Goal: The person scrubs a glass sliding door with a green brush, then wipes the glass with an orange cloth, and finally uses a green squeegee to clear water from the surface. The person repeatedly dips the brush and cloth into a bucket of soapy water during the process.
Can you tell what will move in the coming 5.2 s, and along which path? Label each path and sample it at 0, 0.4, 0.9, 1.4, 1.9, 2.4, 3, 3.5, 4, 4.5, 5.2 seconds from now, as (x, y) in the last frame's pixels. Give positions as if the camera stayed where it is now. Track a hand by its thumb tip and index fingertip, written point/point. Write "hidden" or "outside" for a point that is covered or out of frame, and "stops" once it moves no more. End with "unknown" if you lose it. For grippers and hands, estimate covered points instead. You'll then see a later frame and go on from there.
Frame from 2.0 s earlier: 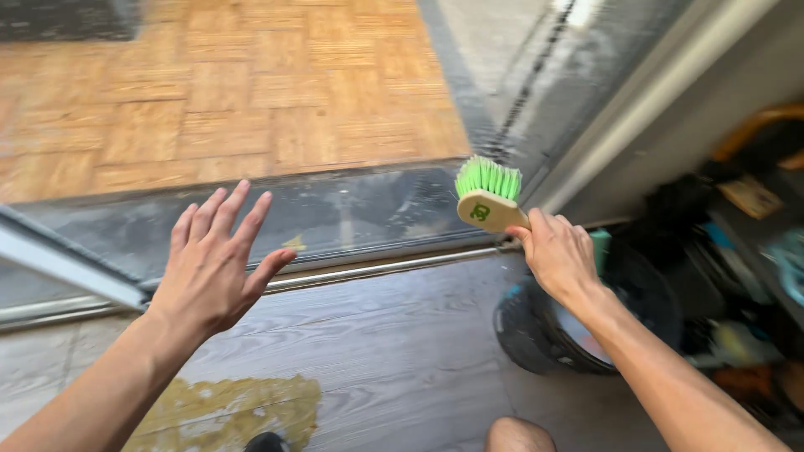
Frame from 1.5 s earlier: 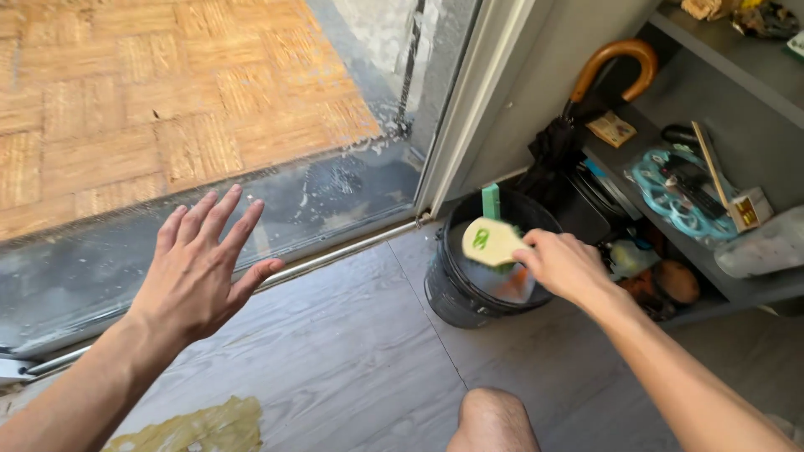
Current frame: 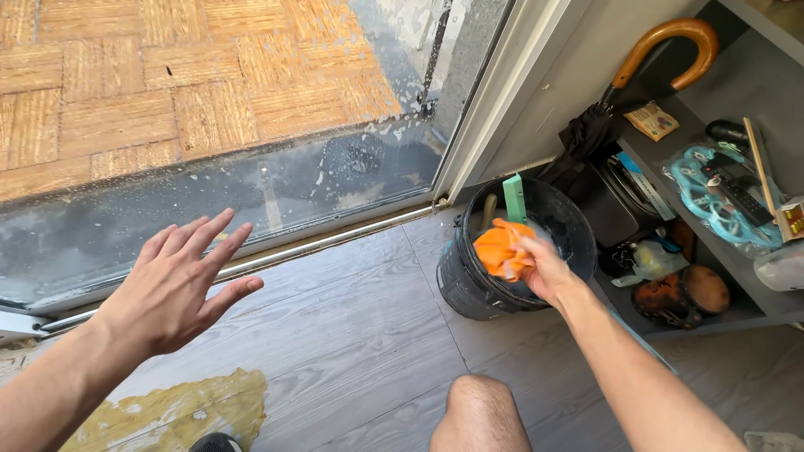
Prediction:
orange cloth: (502, 249) (525, 244) (522, 240) (518, 249) (520, 251) (531, 249) (521, 264) (541, 248) (549, 247) (520, 250) (381, 217)
left hand: (255, 285)/(244, 223) (252, 293)/(246, 232) (298, 264)/(287, 188) (295, 257)/(283, 194) (307, 252)/(296, 192) (301, 251)/(288, 195) (288, 252)/(275, 198) (286, 253)/(274, 196) (285, 254)/(275, 196) (284, 255)/(272, 197) (366, 208)/(356, 203)
right hand: (518, 251)/(500, 223) (522, 237)/(526, 227) (510, 242)/(526, 211) (518, 237)/(512, 242) (517, 250)/(508, 254) (527, 245)/(531, 237) (529, 241)/(523, 259) (542, 237)/(528, 257) (551, 238)/(537, 255) (533, 239)/(526, 230) (394, 189)/(386, 191)

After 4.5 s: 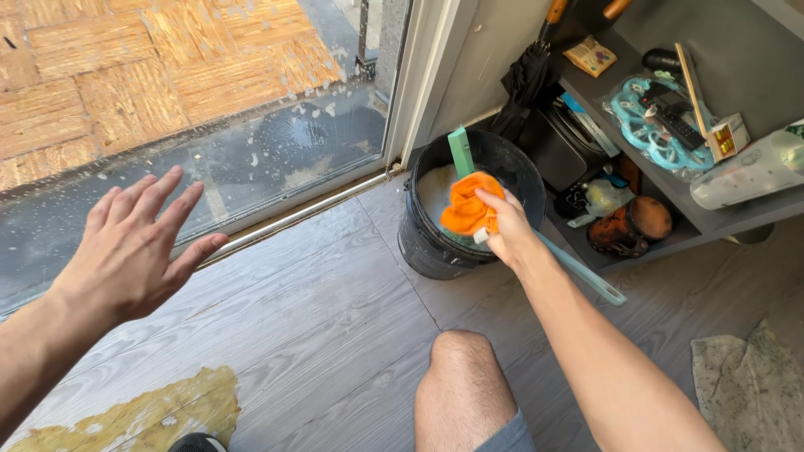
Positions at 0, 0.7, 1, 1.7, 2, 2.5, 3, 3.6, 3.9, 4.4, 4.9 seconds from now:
orange cloth: (471, 206) (316, 188) (262, 201) (239, 221) (185, 182) (201, 144) outside outside outside outside hidden
left hand: (218, 244)/(195, 183) (290, 180)/(285, 178) (215, 180)/(224, 180) (177, 185)/(147, 145) (164, 223)/(154, 221) outside outside outside outside outside outside
right hand: (482, 194)/(475, 186) (326, 157)/(321, 161) (302, 173)/(294, 186) (260, 192)/(241, 190) (212, 154)/(180, 150) (204, 117)/(203, 115) outside outside outside outside unknown

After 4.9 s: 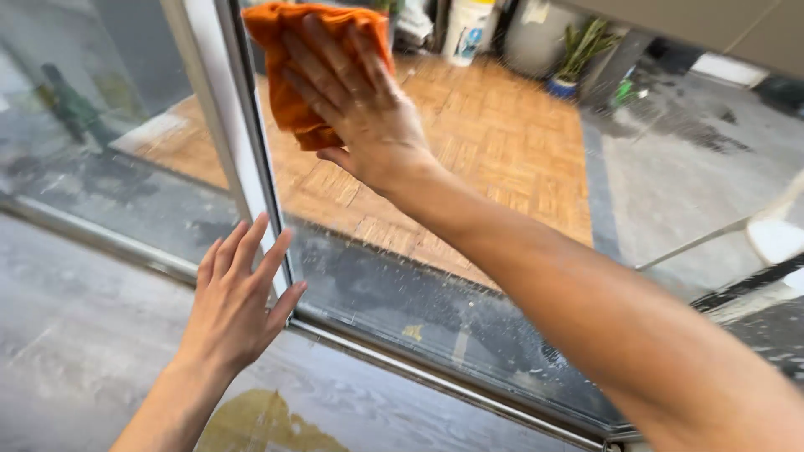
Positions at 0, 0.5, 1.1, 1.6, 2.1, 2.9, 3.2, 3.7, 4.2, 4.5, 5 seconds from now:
orange cloth: (314, 69) (551, 293) (580, 60) (502, 270) (775, 172) (655, 131) (613, 176) (606, 169) (620, 158) (585, 202) (599, 155)
left hand: (302, 288)/(286, 234) (285, 285)/(262, 228) (244, 280)/(213, 225) (247, 290)/(219, 235) (275, 283)/(252, 229) (280, 290)/(251, 235) (274, 291)/(245, 236) (274, 293)/(240, 239) (274, 294)/(233, 238) (281, 296)/(246, 246) (275, 297)/(233, 247)
right hand: (311, 148)/(284, 57) (539, 313)/(513, 283) (485, 128)/(521, 49) (491, 296)/(468, 274) (671, 216)/(728, 154) (583, 184)/(607, 123) (557, 219)/(575, 167) (555, 207)/(569, 157) (555, 194)/(587, 137) (539, 234)/(537, 195) (549, 196)/(561, 143)

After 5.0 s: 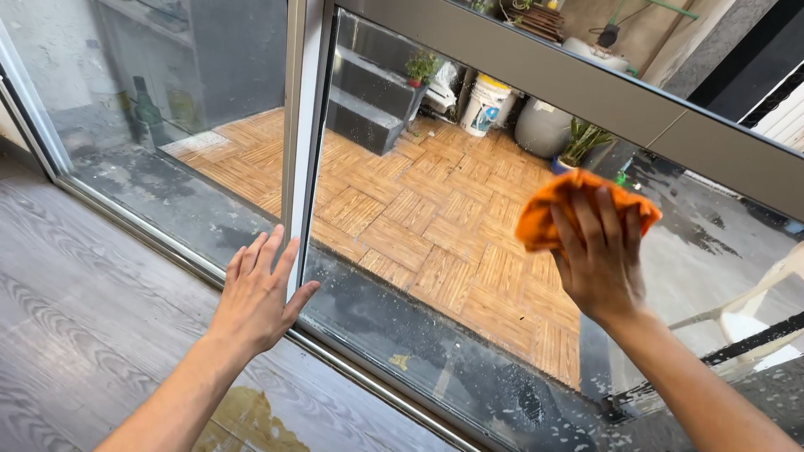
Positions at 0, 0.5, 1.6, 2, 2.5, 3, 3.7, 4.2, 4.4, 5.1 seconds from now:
orange cloth: (584, 211) (681, 216) (605, 170) (774, 245) (624, 192) (660, 197) (656, 181) (665, 147) (670, 144) (690, 142)
left hand: (316, 283)/(291, 239) (306, 284)/(285, 241) (318, 289)/(302, 241) (316, 295)/(300, 250) (332, 289)/(319, 242) (369, 214)/(361, 156) (410, 229)/(400, 173) (415, 244)/(400, 191) (419, 251)/(405, 199) (431, 250)/(420, 195)
right hand: (545, 238)/(556, 198) (611, 246)/(663, 193) (559, 196)/(571, 158) (728, 271)/(749, 231) (617, 202)/(607, 188) (677, 200)/(660, 191) (660, 180)/(651, 183) (631, 149)/(691, 142) (646, 153)/(694, 143) (665, 148)/(717, 142)

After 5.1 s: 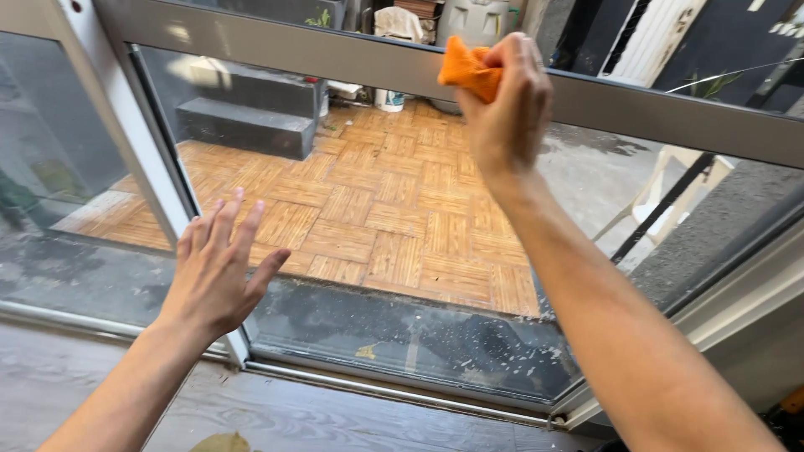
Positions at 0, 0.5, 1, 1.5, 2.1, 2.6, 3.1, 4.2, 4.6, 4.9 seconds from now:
orange cloth: (470, 70) (445, 72) (486, 80) (495, 79) (444, 64) (496, 72) (496, 62) (463, 108) (476, 101) (445, 100)
left hand: (286, 255)/(256, 202) (282, 257)/(248, 201) (272, 258)/(233, 201) (282, 259)/(245, 201) (278, 253)/(236, 194) (271, 250)/(233, 193) (282, 248)/(240, 191) (274, 221)/(231, 162) (264, 219)/(221, 161) (282, 225)/(236, 167)
right hand: (457, 81)/(485, 64) (434, 82)/(458, 65) (464, 85)/(494, 74) (466, 82)/(501, 75) (439, 78)/(458, 56) (474, 69)/(501, 62) (476, 62)/(505, 60) (454, 113)/(472, 99) (455, 108)/(482, 92) (440, 110)/(457, 94)

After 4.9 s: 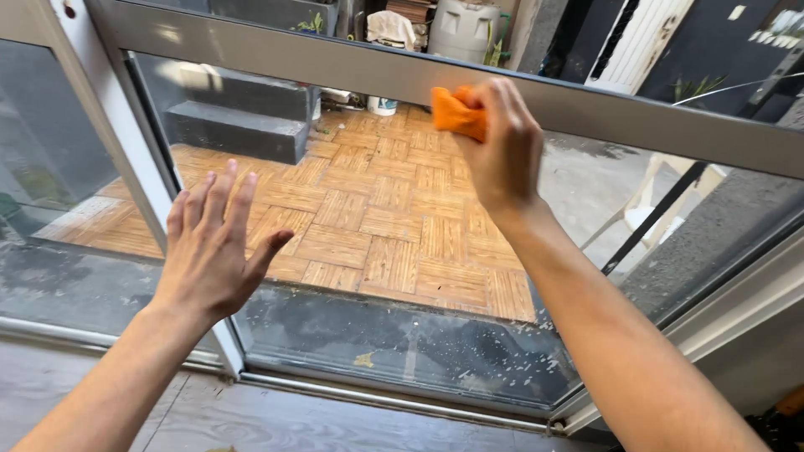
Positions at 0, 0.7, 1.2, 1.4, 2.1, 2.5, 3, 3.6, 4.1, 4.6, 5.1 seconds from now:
orange cloth: (459, 112) (598, 115) (357, 59) (279, 46) (368, 254) (374, 274) (407, 294) (744, 243) (572, 161) (236, 91) (268, 271)
left hand: (292, 235)/(247, 176) (296, 228)/(252, 169) (247, 232)/(203, 178) (225, 232)/(174, 178) (247, 217)/(205, 170) (361, 255)/(360, 259) (411, 322)/(402, 304) (271, 241)/(253, 199) (219, 256)/(196, 204) (186, 280)/(161, 234) (179, 304)/(154, 265)
right hand: (453, 121)/(472, 106) (597, 111)/(607, 108) (359, 67)/(357, 54) (287, 64)/(283, 50) (377, 226)/(354, 227) (389, 247)/(374, 249) (442, 243)/(400, 263) (726, 224)/(732, 237) (500, 190)/(562, 136) (221, 152)/(190, 72) (282, 295)/(243, 275)

